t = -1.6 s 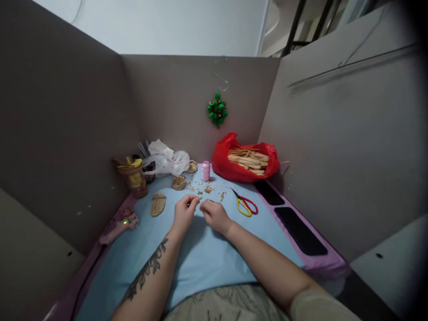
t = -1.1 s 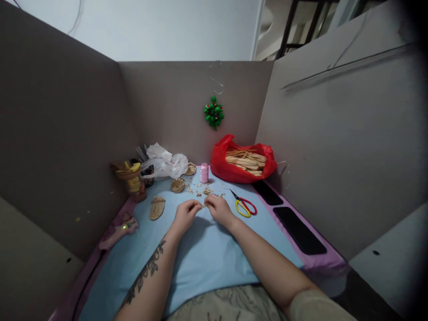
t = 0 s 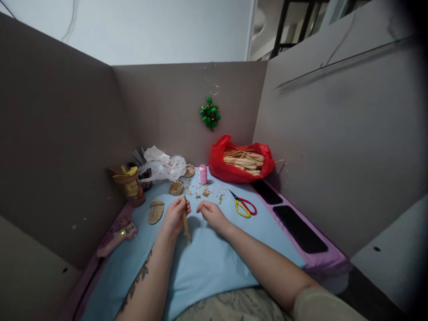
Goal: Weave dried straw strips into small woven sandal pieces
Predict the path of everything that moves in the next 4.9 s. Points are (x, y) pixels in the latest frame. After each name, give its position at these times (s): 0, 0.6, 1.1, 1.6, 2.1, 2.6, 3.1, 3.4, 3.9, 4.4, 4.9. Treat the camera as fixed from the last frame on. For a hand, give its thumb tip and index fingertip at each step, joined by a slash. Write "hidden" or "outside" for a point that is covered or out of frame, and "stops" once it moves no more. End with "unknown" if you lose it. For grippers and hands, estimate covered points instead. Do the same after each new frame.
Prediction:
bundle of dried straw strips: (185, 221) (189, 226) (188, 228) (199, 205) (198, 206) (195, 208) (177, 198) (175, 197) (173, 196) (171, 196) (164, 198)
scissors with red and yellow handles: (242, 205) (242, 205) (242, 205) (242, 205) (242, 205) (242, 205) (242, 205) (241, 205) (248, 208) (256, 200) (254, 201)
left hand: (188, 198)/(187, 202) (196, 204)/(193, 206) (198, 205)/(196, 205) (198, 207)/(200, 205) (196, 206)/(198, 205) (192, 204)/(194, 206) (176, 200)/(179, 201) (176, 201)/(179, 202) (173, 200)/(176, 200) (172, 199)/(175, 199) (163, 199)/(166, 197)
right hand: (198, 207)/(196, 213) (209, 196)/(206, 202) (199, 207)/(199, 211) (199, 206)/(201, 208) (199, 206)/(199, 209) (198, 208)/(197, 211) (229, 202)/(227, 203) (243, 209)/(247, 206) (248, 211)/(252, 208) (250, 200)/(248, 200) (246, 206)/(255, 195)

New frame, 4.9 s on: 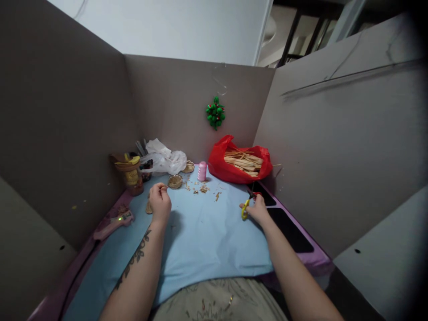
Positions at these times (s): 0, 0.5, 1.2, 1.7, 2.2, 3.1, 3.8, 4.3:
bundle of dried straw strips: (165, 188) (166, 188) (165, 187) (165, 187) (164, 187) (166, 187) (166, 188) (182, 191)
scissors with red and yellow handles: (250, 200) (246, 197) (255, 189) (246, 193) (239, 206) (185, 222) (239, 200) (234, 200)
left hand: (163, 189)/(166, 188) (164, 189)/(167, 188) (164, 189)/(167, 188) (164, 189)/(167, 188) (164, 189)/(167, 187) (164, 189)/(166, 188) (164, 188)/(167, 188) (184, 191)/(185, 193)
right hand: (242, 204)/(251, 195) (248, 208)/(253, 186) (253, 197)/(247, 192) (249, 196)/(240, 194) (255, 206)/(228, 205) (189, 206)/(178, 222) (230, 205)/(230, 203) (234, 198)/(233, 192)

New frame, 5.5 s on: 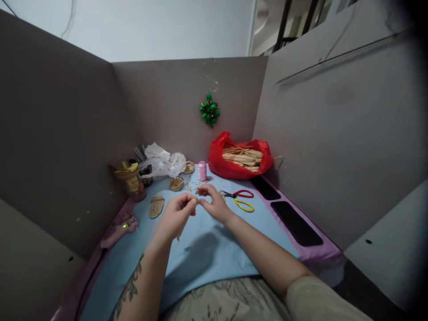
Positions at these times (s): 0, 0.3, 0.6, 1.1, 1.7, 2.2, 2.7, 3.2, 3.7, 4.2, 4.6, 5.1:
bundle of dried straw strips: (183, 226) (189, 228) (191, 231) (193, 231) (198, 241) (195, 242) (195, 241) (199, 245) (199, 250) (200, 248) (197, 245) (196, 241)
left hand: (197, 200)/(197, 206) (198, 201)/(196, 205) (197, 202)/(195, 205) (197, 205)/(193, 207) (194, 215)/(195, 217) (191, 203)/(191, 206) (186, 202)/(186, 206) (187, 202)/(187, 205) (193, 203)/(192, 209) (195, 209)/(194, 213) (193, 207)/(192, 203) (198, 212)/(196, 202)
right hand: (200, 200)/(198, 190) (198, 206)/(196, 198) (199, 204)/(196, 206) (198, 203)/(198, 203) (192, 210)/(193, 211) (190, 212)/(192, 215) (196, 203)/(194, 203) (193, 206)/(195, 203) (189, 212)/(192, 214) (195, 207)/(198, 209) stops

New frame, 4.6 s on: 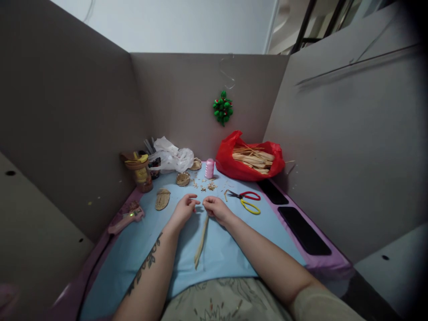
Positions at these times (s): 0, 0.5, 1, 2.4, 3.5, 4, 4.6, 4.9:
bundle of dried straw strips: (202, 240) (200, 235) (202, 229) (204, 224) (208, 224) (209, 220) (208, 222) (209, 228)
left hand: (199, 202)/(199, 198) (204, 208)/(202, 198) (204, 207)/(203, 205) (202, 198)/(201, 204) (200, 200)/(198, 202) (195, 200)/(194, 201) (195, 193)/(190, 197) (199, 196)/(194, 199)
right hand: (202, 204)/(205, 205) (203, 203)/(205, 204) (207, 207)/(207, 208) (208, 199)/(207, 201) (219, 199)/(219, 200) (230, 198)/(231, 199) (218, 192)/(223, 193) (213, 195)/(216, 196)

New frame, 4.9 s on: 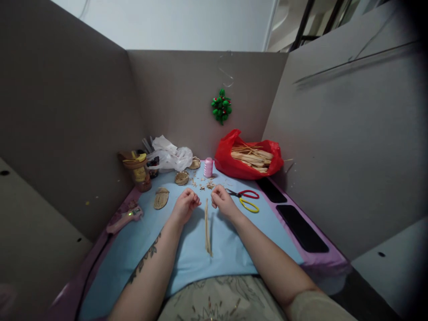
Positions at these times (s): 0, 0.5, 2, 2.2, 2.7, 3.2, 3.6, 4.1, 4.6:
bundle of dried straw strips: (207, 227) (207, 229) (207, 234) (206, 234) (206, 231) (203, 231) (204, 233) (204, 236) (203, 224)
left hand: (197, 195)/(192, 198) (197, 194)/(195, 197) (196, 195)/(197, 196) (204, 207)/(203, 197) (203, 204)/(203, 199) (202, 202)/(203, 200) (205, 204)/(205, 199) (203, 200)/(202, 204) (191, 193)/(189, 194)
right hand: (211, 194)/(214, 195) (209, 200)/(211, 202) (203, 200)/(206, 202) (203, 199)/(206, 202) (202, 199)/(204, 202) (207, 202)/(206, 204) (208, 199)/(206, 200) (207, 199)/(205, 201) (213, 191)/(215, 194)

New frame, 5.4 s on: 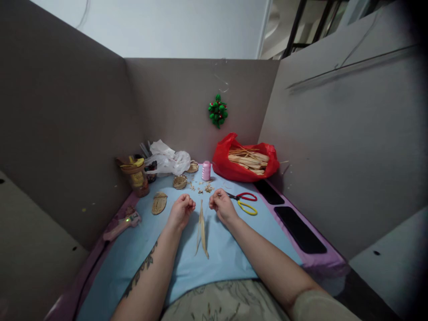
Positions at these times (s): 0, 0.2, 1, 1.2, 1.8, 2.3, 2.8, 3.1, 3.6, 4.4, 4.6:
bundle of dried straw strips: (202, 228) (202, 229) (201, 228) (199, 233) (200, 234) (203, 241) (200, 252) (211, 236) (204, 230) (197, 228) (196, 227)
left hand: (193, 199)/(188, 202) (194, 199)/(188, 202) (192, 198)/(187, 200) (192, 199)/(185, 200) (191, 198)/(185, 199) (199, 202)/(197, 205) (196, 203)/(197, 203) (197, 202)/(197, 205) (205, 207)/(202, 203) (203, 204)/(202, 202) (203, 203)/(203, 201)
right hand: (214, 193)/(216, 197) (215, 192)/(217, 196) (206, 202)/(210, 204) (203, 206)/(207, 207) (204, 204)/(207, 206) (202, 204)/(205, 202) (198, 214)/(201, 215) (206, 201)/(209, 203) (215, 193)/(217, 196) (202, 203)/(202, 198) (203, 204)/(203, 204)

